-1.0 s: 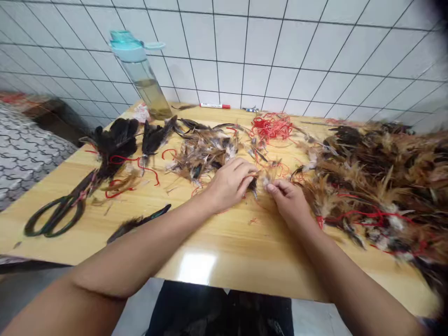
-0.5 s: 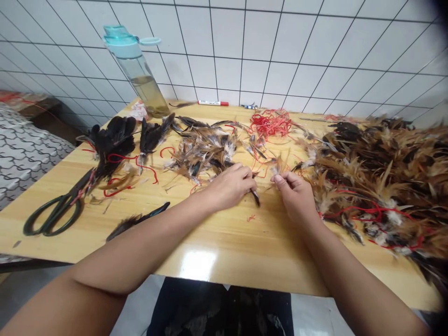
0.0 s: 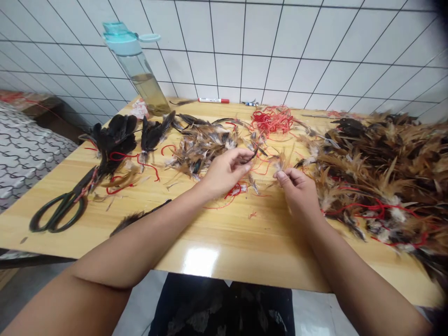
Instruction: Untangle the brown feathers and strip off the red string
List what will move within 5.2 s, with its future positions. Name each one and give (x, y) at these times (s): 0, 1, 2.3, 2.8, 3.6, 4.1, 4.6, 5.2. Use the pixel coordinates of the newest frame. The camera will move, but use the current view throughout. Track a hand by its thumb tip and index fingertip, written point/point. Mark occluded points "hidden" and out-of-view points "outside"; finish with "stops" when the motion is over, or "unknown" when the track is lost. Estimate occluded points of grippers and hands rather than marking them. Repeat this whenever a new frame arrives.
small bunch of brown feathers: (281, 163) (275, 166) (273, 168) (281, 163) (278, 166) (286, 159) (284, 158) (279, 163)
curved black feather: hidden hidden hidden (253, 183) (266, 187) stops
left hand: (250, 166)/(252, 158) (256, 187)/(254, 189) (251, 175)/(254, 174) (247, 167)/(252, 167) (248, 173)/(257, 173) (249, 148)/(253, 148) (246, 143)/(251, 145) (270, 167)/(268, 169)
right hand: (277, 174)/(277, 181) (273, 176)/(273, 185) (270, 178)/(271, 186) (276, 174)/(277, 182) (275, 174)/(275, 182) (284, 166)/(281, 172) (283, 167)/(281, 175) (277, 171)/(280, 181)

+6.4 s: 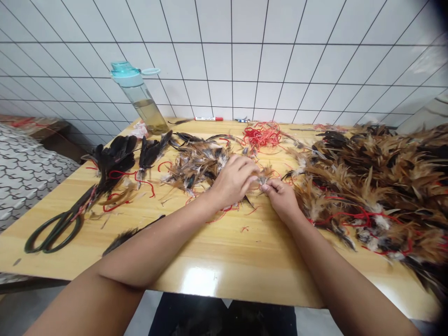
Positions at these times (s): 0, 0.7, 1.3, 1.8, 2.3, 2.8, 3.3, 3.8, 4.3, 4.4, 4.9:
small bunch of brown feathers: (265, 177) (261, 179) (255, 177) (250, 170) (255, 176) (259, 180) (252, 171) (255, 176) (258, 177) (259, 177) (263, 174)
left hand: (256, 176)/(257, 175) (262, 188)/(254, 188) (260, 182)/(254, 183) (259, 180)/(251, 180) (260, 186)/(253, 186) (258, 189)/(250, 189) (259, 181)/(250, 183) (261, 183)/(251, 186) (259, 185)/(252, 187) (260, 187)/(253, 188) (231, 157)/(233, 155)
right hand: (262, 186)/(263, 192) (256, 190)/(255, 197) (254, 190)/(252, 195) (256, 188)/(252, 191) (257, 189)/(256, 192) (255, 192)/(252, 197) (255, 190)/(253, 193) (254, 191)/(252, 196) (254, 190)/(253, 194) (255, 190)/(255, 197) (261, 185)/(260, 193)

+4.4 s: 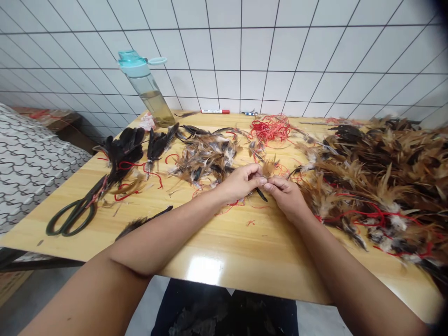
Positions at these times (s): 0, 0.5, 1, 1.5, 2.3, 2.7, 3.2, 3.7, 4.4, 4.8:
small bunch of brown feathers: (267, 172) (272, 168) (269, 169) (274, 167) (269, 168) (268, 170) (263, 170) (256, 164) (261, 169) (260, 166)
left hand: (268, 182)/(261, 182) (240, 150)/(241, 148) (231, 161)/(234, 162) (242, 158)/(242, 160) (267, 176)/(262, 178) (268, 179)/(262, 178) (270, 182)/(263, 182) (265, 174)/(257, 179) (268, 179)/(260, 183) (266, 176)/(256, 180)
right hand: (263, 184)/(263, 192) (269, 180)/(268, 188) (267, 181)/(264, 188) (270, 178)/(267, 184) (267, 179)/(269, 189) (263, 183)/(263, 189) (261, 185)/(260, 192) (260, 185)/(257, 188) (259, 186)/(256, 191) (262, 183)/(259, 183)

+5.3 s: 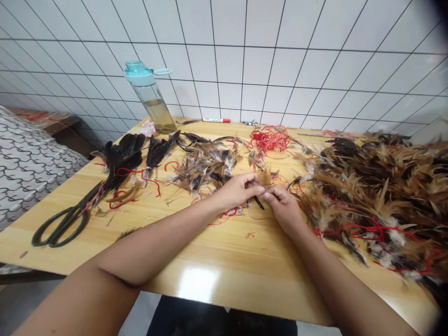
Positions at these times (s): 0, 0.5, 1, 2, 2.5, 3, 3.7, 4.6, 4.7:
small bunch of brown feathers: (265, 179) (269, 179) (269, 180) (270, 179) (270, 181) (275, 179) (269, 181) (262, 182) (265, 182)
left hand: (265, 189)/(261, 190) (230, 166)/(229, 165) (232, 165)/(233, 165) (264, 185)/(259, 184) (262, 186)/(261, 185) (250, 197)/(248, 199) (262, 189)/(258, 190) (265, 192)/(261, 191) (254, 180)/(254, 177)
right hand: (263, 194)/(265, 200) (266, 190)/(268, 199) (266, 190)/(265, 199) (266, 190)/(268, 199) (264, 192)/(267, 200) (271, 188)/(272, 196) (263, 192)/(266, 201) stops

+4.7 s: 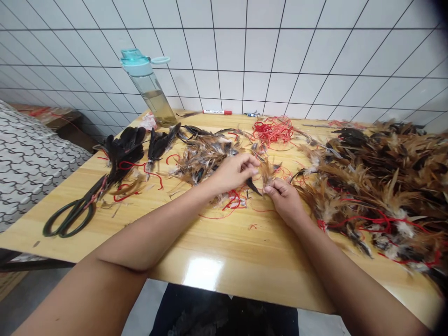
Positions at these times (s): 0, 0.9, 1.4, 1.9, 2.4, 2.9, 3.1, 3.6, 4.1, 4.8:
small bunch of brown feathers: (267, 175) (272, 173) (270, 173) (268, 175) (281, 170) (271, 173) (271, 173) (275, 172) (269, 176) (280, 170)
left hand: (256, 172)/(257, 169) (231, 151)/(234, 152) (262, 182)/(261, 186) (262, 183)/(260, 187) (253, 166)/(256, 165) (264, 181)/(257, 185) (263, 180)/(260, 183) (253, 187)/(253, 191) (261, 183)/(258, 186) (256, 184)/(258, 184)
right hand: (265, 188)/(268, 196) (268, 185)/(267, 192) (266, 185)/(267, 192) (263, 188)/(264, 194) (274, 179)/(277, 187) (266, 186)/(267, 193) (267, 185)/(269, 192) (270, 182)/(271, 191) (263, 188)/(265, 195) (275, 178)/(278, 186)

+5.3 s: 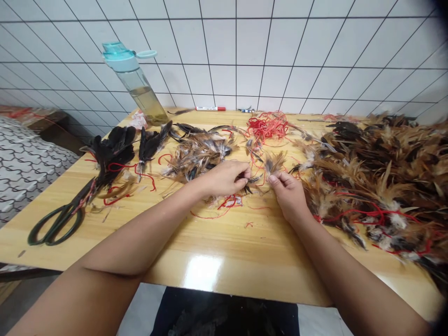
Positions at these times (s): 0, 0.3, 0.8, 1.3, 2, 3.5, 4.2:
small bunch of brown feathers: (274, 166) (272, 168) (261, 174) (260, 175) (274, 166) (267, 173) (267, 171)
left hand: (244, 181)/(248, 182) (240, 184)/(245, 186) (244, 183)/(247, 186) (246, 177)/(250, 180) (242, 165)/(245, 164) (259, 183)/(253, 185) (257, 179)/(256, 183)
right hand: (269, 177)/(272, 186) (270, 178)/(273, 187) (262, 185)/(261, 192) (259, 187)/(261, 192) (269, 178)/(274, 185) (259, 188)/(261, 193) (262, 184)/(266, 192)

